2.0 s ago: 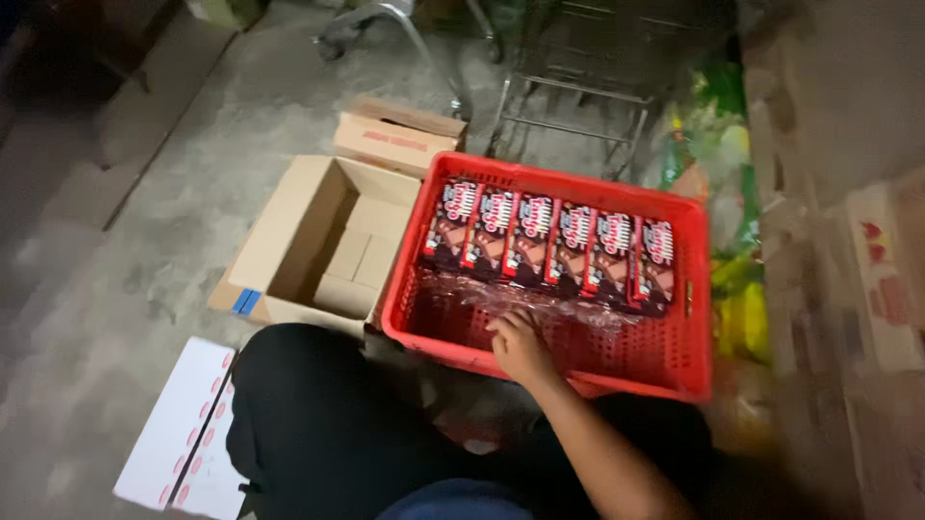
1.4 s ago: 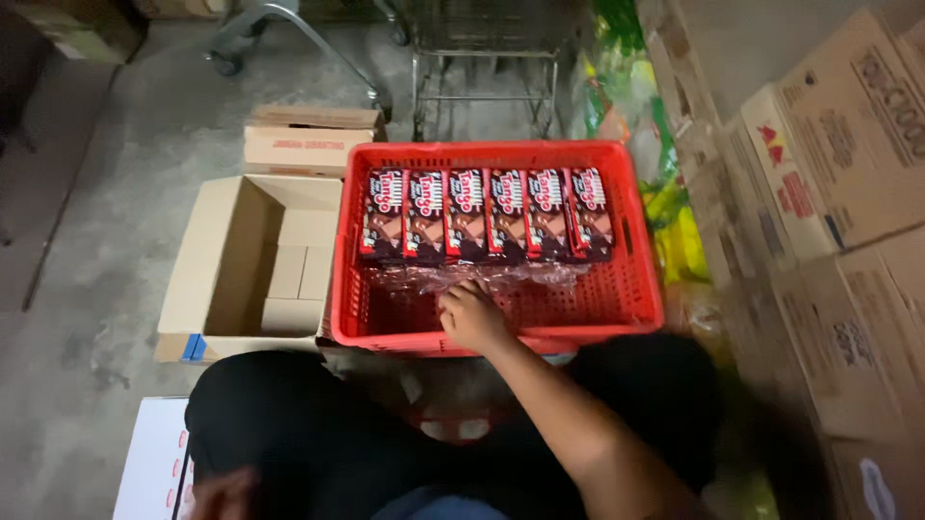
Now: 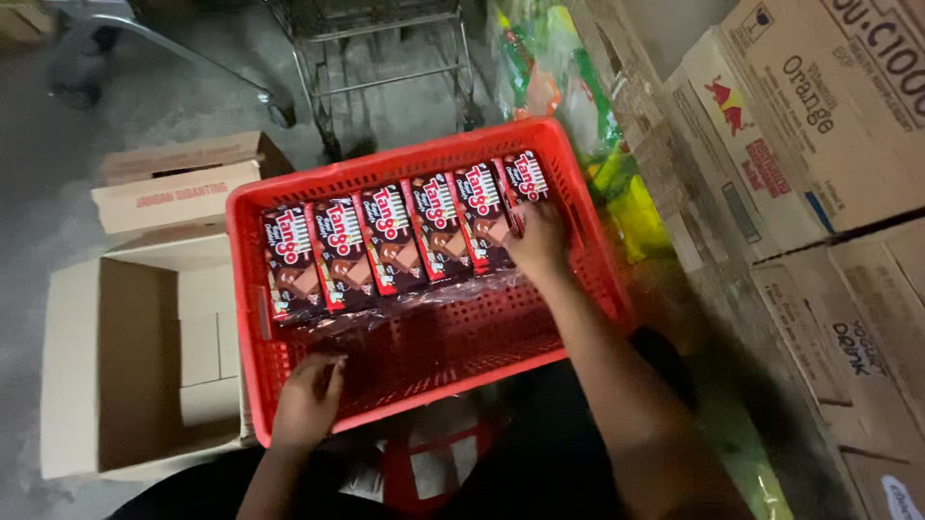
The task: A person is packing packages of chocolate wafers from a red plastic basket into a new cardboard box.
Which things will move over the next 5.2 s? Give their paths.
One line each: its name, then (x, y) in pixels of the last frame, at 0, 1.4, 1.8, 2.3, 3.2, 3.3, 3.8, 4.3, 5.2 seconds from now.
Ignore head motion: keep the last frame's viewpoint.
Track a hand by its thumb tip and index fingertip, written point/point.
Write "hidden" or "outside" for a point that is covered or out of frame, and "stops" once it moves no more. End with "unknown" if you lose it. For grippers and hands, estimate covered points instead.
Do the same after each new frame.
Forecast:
Tango chocolate wafer pack: (529, 194) (147, 386) (200, 423) (202, 417) (209, 414) stops
Tango chocolate wafer pack: (486, 214) (486, 214) (486, 214) (486, 214) (486, 214) (486, 214) (486, 214) (486, 214) (499, 227)
open cardboard box with blue tape: (156, 358) (218, 331) (221, 323) (217, 323) (216, 333) (194, 340) (166, 353) stops
left hand: (338, 368)/(344, 360) (90, 429)/(102, 422) (85, 426)/(103, 419) (76, 431)/(96, 420) (87, 428)/(87, 428) (57, 431)/(47, 428) (328, 410)/(335, 399) (342, 403)/(339, 401) (344, 401)/(341, 394)
right hand: (508, 231)/(513, 213) (202, 403)/(146, 375) (213, 431)/(198, 407) (207, 426)/(212, 395) (231, 360)/(217, 355) (337, 316)/(326, 312) (498, 267)/(498, 256) (476, 268)/(475, 226) (487, 273)/(508, 240)

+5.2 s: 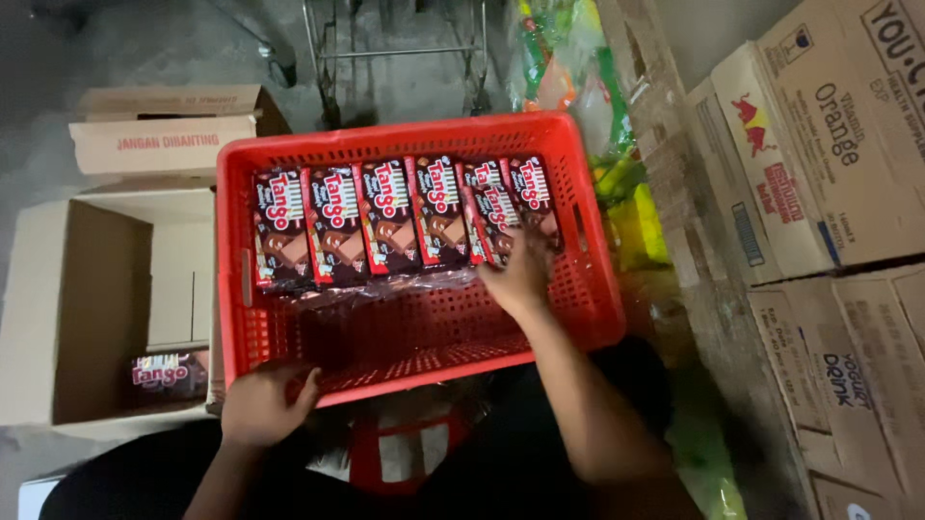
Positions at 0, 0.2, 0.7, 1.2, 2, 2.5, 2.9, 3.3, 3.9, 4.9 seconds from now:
Tango chocolate wafer pack: (494, 220) (474, 242) (192, 322) (163, 337) (149, 339) (175, 330) stops
Tango chocolate wafer pack: (441, 212) (441, 212) (441, 212) (441, 212) (441, 212) (441, 212) (441, 212) (441, 212) (441, 212) (466, 236)
open cardboard box with blue tape: (127, 306) (127, 306) (127, 306) (157, 297) (132, 300) (166, 292) (126, 308) stops
left hand: (316, 378)/(313, 371) (293, 375)/(296, 366) (18, 406)/outside (108, 387)/(99, 384) (62, 387)/(40, 388) (86, 377)/(66, 379) (38, 406)/(28, 382) (304, 392)/(308, 377) (334, 378)/(304, 404) (333, 370)/(308, 398)
right hand: (477, 264)/(502, 234) (482, 266)/(483, 250) (215, 377)/(183, 318) (185, 355)/(140, 322) (176, 376)/(135, 352) (134, 352)/(107, 350) (393, 334)/(378, 332) (456, 307)/(465, 274) (425, 279)/(431, 223) (474, 241)/(461, 233)

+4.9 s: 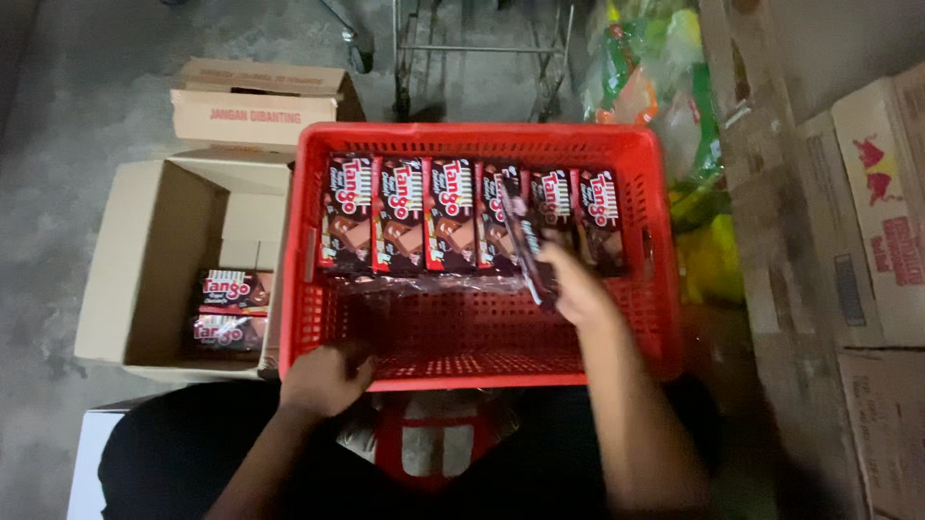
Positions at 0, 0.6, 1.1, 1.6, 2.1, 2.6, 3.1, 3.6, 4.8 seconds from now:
Tango chocolate wafer pack: (526, 241) (327, 289) (226, 255) (246, 248) (233, 249) (233, 251) (247, 251) stops
open cardboard box with blue tape: (199, 263) (199, 263) (188, 264) (201, 261) (213, 262) (225, 265) (231, 267) (204, 271) (204, 271)
left hand: (379, 355)/(352, 377) (103, 326)/(97, 317) (133, 315)/(127, 313) (138, 326)/(136, 311) (136, 348)/(135, 323) (157, 350)/(159, 321) (147, 346)/(145, 333) (227, 414)/(228, 381) (332, 369)/(324, 352)
right hand: (536, 248)/(522, 238) (335, 320)/(316, 271) (244, 282)/(213, 244) (267, 277)/(233, 246) (250, 267)/(226, 252) (255, 285)/(215, 275) (273, 252)/(259, 251) (540, 283)/(539, 293) (582, 254)/(609, 232)

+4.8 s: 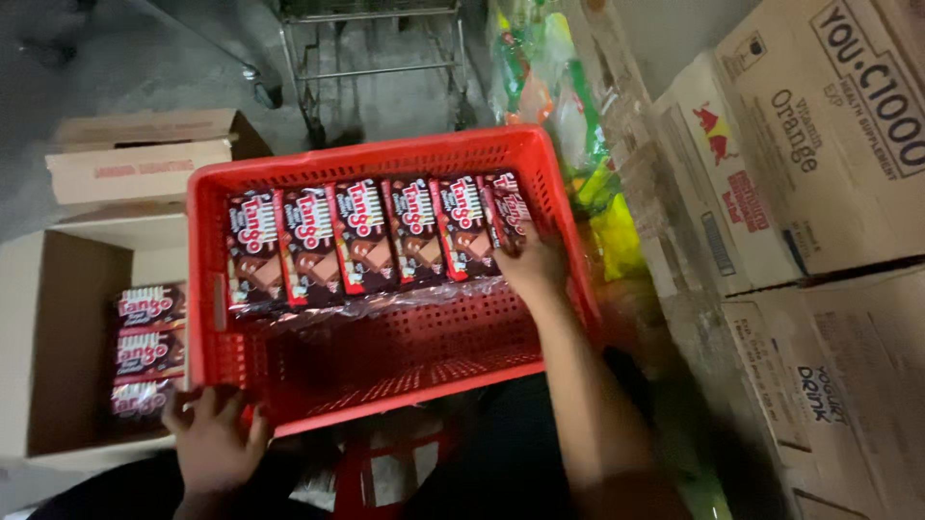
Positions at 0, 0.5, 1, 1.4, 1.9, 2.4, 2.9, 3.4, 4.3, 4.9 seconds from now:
Tango chocolate wafer pack: (509, 214) (372, 272) (120, 302) (125, 272) (147, 269) (157, 264) (165, 266) stops
open cardboard box with blue tape: (104, 335) (104, 335) (104, 335) (104, 335) (104, 335) (104, 335) (104, 335) (104, 335) (151, 331) (126, 331)
left hand: (262, 415)/(252, 399) (93, 502)/(80, 465) (54, 483)/(25, 459) (25, 481)/outside (47, 469)/(24, 451) (53, 469)/(36, 453) (46, 467)/(36, 453) (46, 467)/(38, 454) (161, 317)/(141, 282) (166, 323)/(139, 294)
right hand: (496, 251)/(519, 226) (387, 316)/(383, 276) (168, 336)/(132, 295) (155, 294)/(121, 265) (177, 295)/(146, 265) (192, 291)/(156, 270) (179, 316)/(145, 287) (180, 318)/(152, 286) (217, 273)/(229, 271) (202, 290)/(218, 278)

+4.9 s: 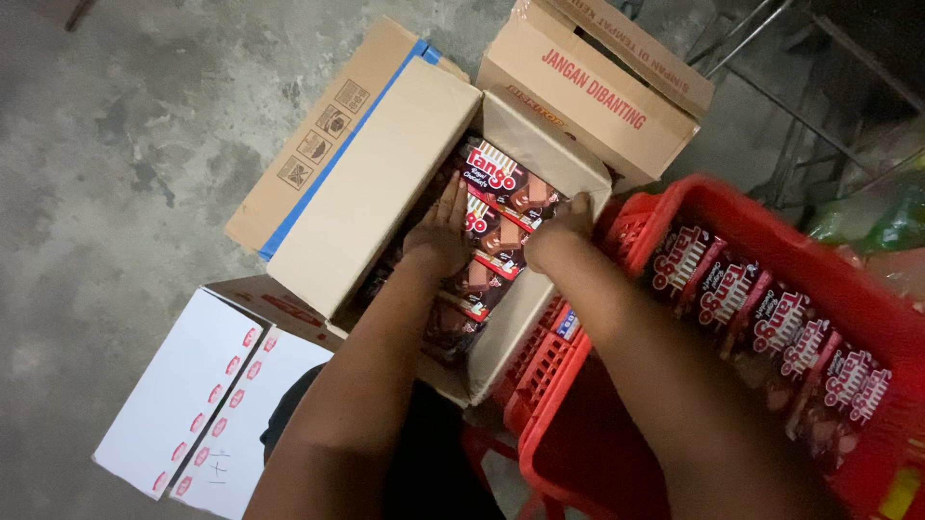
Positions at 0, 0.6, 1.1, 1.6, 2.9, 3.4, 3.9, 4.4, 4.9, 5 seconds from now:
Tango chocolate wafer pack: (766, 342) (766, 342) (766, 342) (766, 342) (766, 342) (766, 342) (766, 342) (753, 373) (788, 391) (795, 394)
left hand: (467, 235)/(462, 185) (481, 271)/(465, 199) (469, 309)/(462, 218) (424, 272)/(425, 250) (455, 283)/(484, 311) (563, 413)/(544, 378) (564, 415)/(549, 382) (559, 416)/(552, 385) (559, 409)/(544, 370) (553, 409)/(526, 371)
right hand: (551, 253)/(551, 239) (546, 256)/(548, 245) (543, 254)/(550, 246) (504, 258)/(503, 262) (707, 486)/(689, 474) (717, 470)/(710, 468) (704, 452)/(735, 398) (681, 417)/(756, 401) (727, 424)/(785, 407) (735, 434)/(797, 416)

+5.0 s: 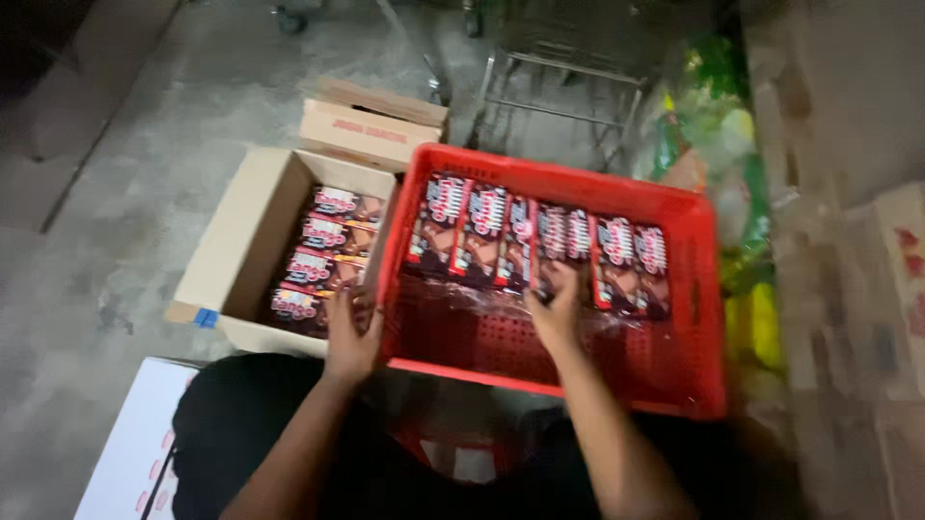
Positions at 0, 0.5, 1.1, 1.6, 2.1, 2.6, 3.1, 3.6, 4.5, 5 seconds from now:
Tango chocolate wafer pack: (554, 250) (378, 251) (298, 293) (305, 301) (307, 308) (300, 308) (293, 304) (306, 308) stops
open cardboard box with blue tape: (303, 253) (320, 247) (341, 245) (344, 242) (318, 237) (322, 241) (321, 243) (339, 252) (313, 250) (313, 250)
left hand: (382, 308)/(355, 288) (197, 279)/(187, 277) (243, 282)/(252, 280) (250, 287)/(258, 284) (222, 292)/(240, 279) (225, 297)/(246, 282) (228, 294)/(241, 282) (244, 293)/(253, 285) (416, 306)/(389, 277) (416, 305)/(393, 273)
right hand: (529, 292)/(558, 261) (396, 304)/(388, 248) (327, 326)/(302, 282) (336, 331)/(306, 299) (336, 320)/(313, 292) (326, 324)/(313, 327) (323, 318)/(278, 297) (304, 290)/(291, 281) (492, 294)/(492, 265) (448, 290)/(460, 253)

